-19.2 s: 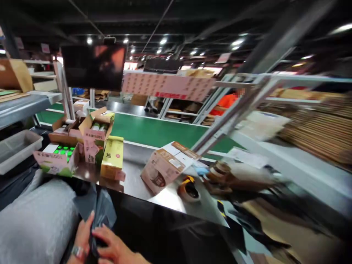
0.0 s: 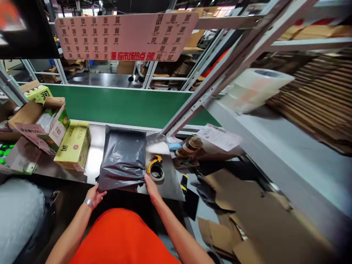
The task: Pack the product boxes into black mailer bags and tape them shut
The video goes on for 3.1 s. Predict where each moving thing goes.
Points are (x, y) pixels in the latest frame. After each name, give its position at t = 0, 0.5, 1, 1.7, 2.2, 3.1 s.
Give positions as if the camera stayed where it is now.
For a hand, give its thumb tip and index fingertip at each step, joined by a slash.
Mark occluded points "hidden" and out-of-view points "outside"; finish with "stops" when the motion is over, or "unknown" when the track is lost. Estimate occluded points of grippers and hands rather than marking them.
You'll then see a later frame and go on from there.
black mailer bag: (123, 159) (124, 158) (121, 158) (122, 158) (121, 171) (121, 170)
left hand: (100, 181)/(101, 186) (104, 182)/(103, 175) (86, 181)/(90, 182) (90, 183)/(90, 186) (86, 198)/(88, 202) (89, 202)/(82, 205)
right hand: (145, 174)/(143, 175) (134, 172)/(130, 170) unknown

